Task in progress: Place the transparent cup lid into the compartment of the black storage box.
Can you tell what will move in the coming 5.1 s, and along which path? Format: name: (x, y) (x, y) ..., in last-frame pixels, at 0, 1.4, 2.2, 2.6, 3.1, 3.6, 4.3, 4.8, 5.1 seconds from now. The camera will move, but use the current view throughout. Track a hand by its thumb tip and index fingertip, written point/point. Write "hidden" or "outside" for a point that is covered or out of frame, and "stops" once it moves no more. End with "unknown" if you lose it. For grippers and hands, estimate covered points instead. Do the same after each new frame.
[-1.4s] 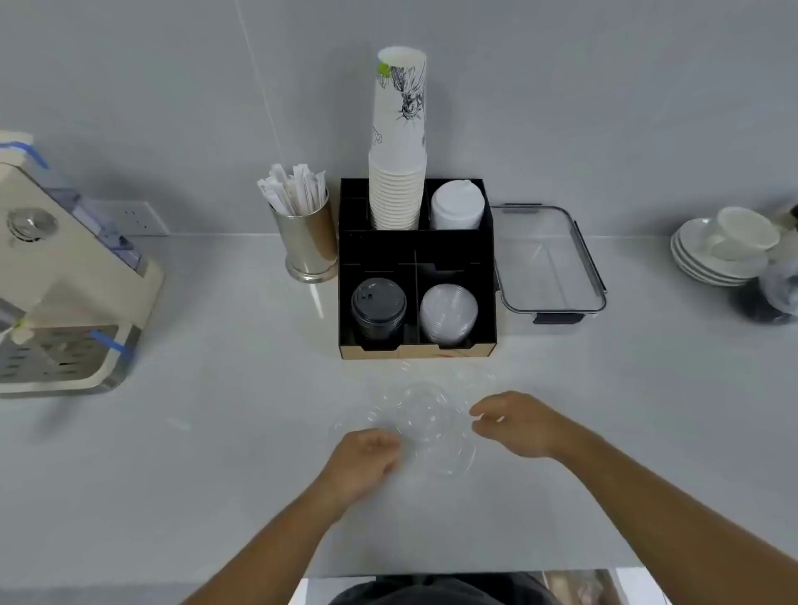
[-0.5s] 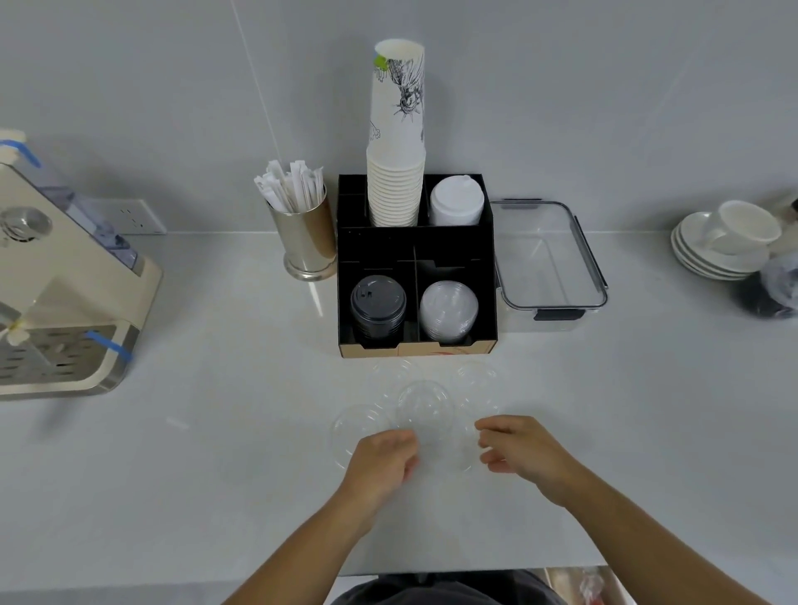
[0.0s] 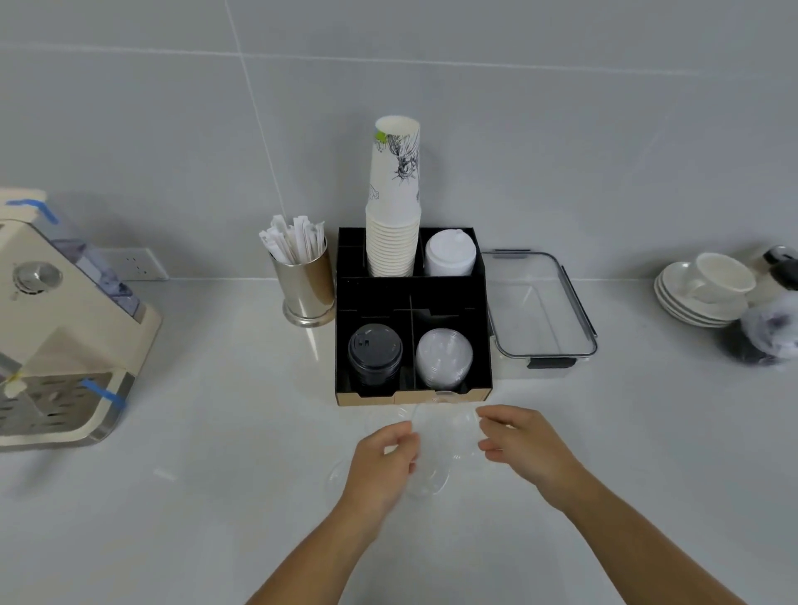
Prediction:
transparent cup lid: (445, 424) (444, 345) stops
transparent cup lid: (420, 468) (420, 468) (420, 468) (420, 468) (420, 468) (422, 467) (424, 458) (435, 406) (443, 371)
left hand: (415, 437)/(416, 425) (432, 378)/(427, 352) (433, 383)/(428, 357) (408, 411)/(405, 404) (385, 437)/(392, 432) (388, 451)/(388, 460) (394, 439)/(398, 438) (404, 394)/(412, 386) (415, 366)/(426, 359)
right hand: (482, 422)/(471, 417) (469, 353)/(454, 348) (466, 354)/(450, 345) (480, 371)/(482, 350) (474, 423)/(470, 413) (459, 470)/(443, 466) (460, 451)/(443, 441) (474, 397)/(456, 386) (483, 365)/(467, 363)

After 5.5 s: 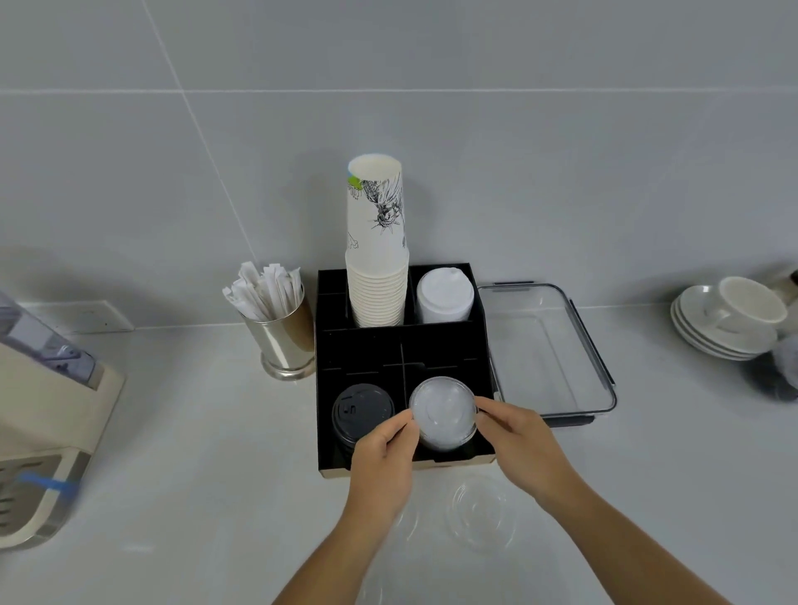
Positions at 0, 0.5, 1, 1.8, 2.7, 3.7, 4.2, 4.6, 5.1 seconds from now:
transparent cup lid: (481, 514) (481, 514) (481, 514) (481, 514) (475, 514) (446, 410) stops
left hand: (418, 421)/(435, 425) (433, 432)/(433, 431) (441, 439)/(440, 441) (431, 510)/(437, 515) (441, 520)/(443, 517) (426, 426)/(424, 406) (422, 430)/(432, 434) (421, 433)/(419, 449) (420, 435)/(425, 447)
right hand: (480, 416)/(475, 421) (464, 424)/(466, 428) (467, 430)/(464, 436) (508, 489)/(505, 466) (499, 515)/(504, 508) (469, 413)/(464, 392) (445, 425)/(457, 395) (439, 428)/(461, 408) (441, 428)/(460, 406)

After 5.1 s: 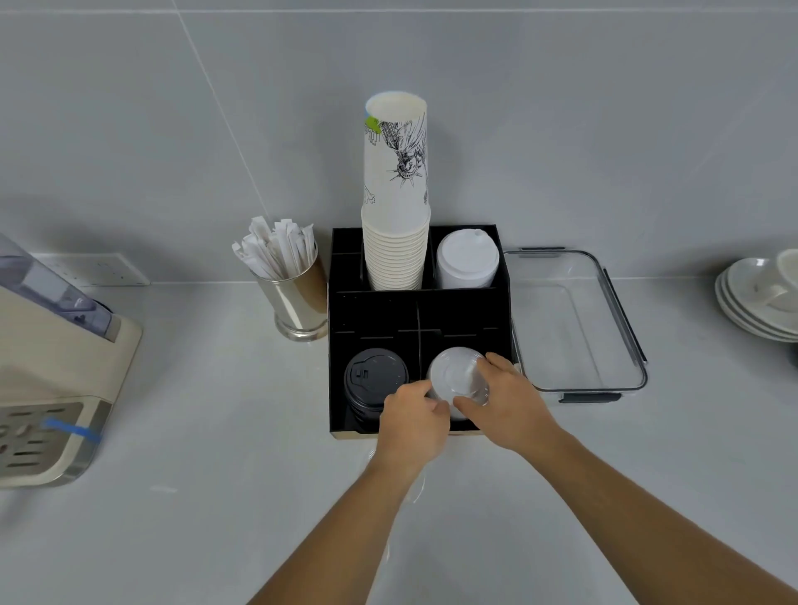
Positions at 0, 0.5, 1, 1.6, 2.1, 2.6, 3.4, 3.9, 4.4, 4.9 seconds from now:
transparent cup lid: (397, 475) (397, 475) (397, 475) (392, 474) (406, 476) (425, 473) (463, 391) (468, 381) (464, 381) (460, 381)
left hand: (433, 404)/(438, 415) (393, 440)/(402, 443) (334, 481)/(343, 488) (349, 473)/(357, 489) (372, 471)/(380, 467) (393, 475)/(394, 463) (429, 374)/(437, 365) (446, 362)/(439, 369) (473, 395)/(447, 369) (474, 399)/(444, 364)
right hand: (456, 397)/(477, 376) (468, 411)/(469, 385) (438, 455)/(433, 452) (433, 475)/(428, 486) (440, 470)/(431, 476) (458, 474)/(461, 463) (492, 409)/(496, 405) (491, 399)/(501, 384) (487, 398)/(489, 388) (492, 401)/(478, 403)

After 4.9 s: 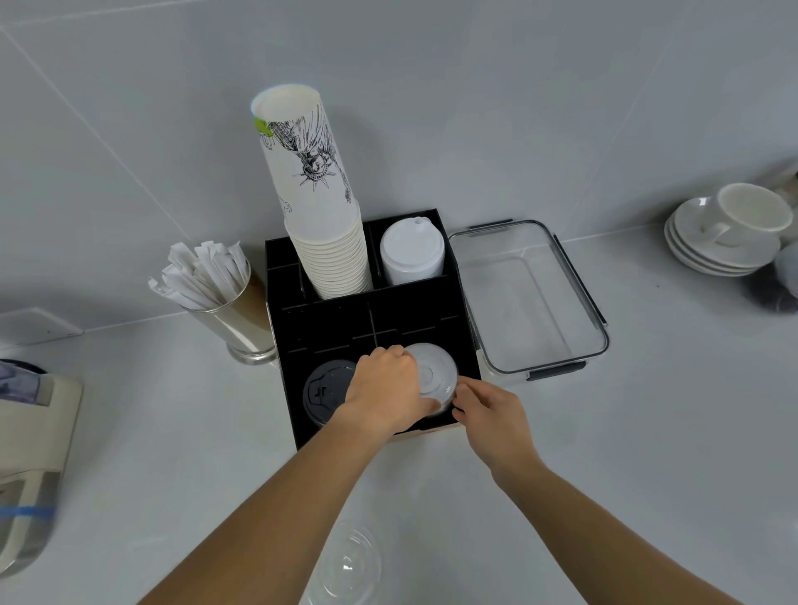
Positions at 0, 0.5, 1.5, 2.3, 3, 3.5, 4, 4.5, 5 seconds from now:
transparent cup lid: (344, 564) (344, 564) (344, 564) (347, 567) (362, 540) (409, 472) (432, 395) (426, 374) (425, 373)
left hand: (441, 394)/(407, 363) (443, 392)/(411, 366) (289, 559)/(294, 561) outside (323, 596)/(327, 584) (373, 526)/(367, 510) (406, 448)/(407, 439) (404, 408)/(413, 409) (399, 398)/(408, 394)
right hand: (459, 394)/(446, 398) (467, 379)/(445, 398) (398, 504)/(395, 518) (383, 549)/(392, 556) (388, 535)/(383, 532) (438, 483)/(434, 466) (459, 403)/(448, 382) (434, 382)/(436, 341) (423, 390)/(431, 342)

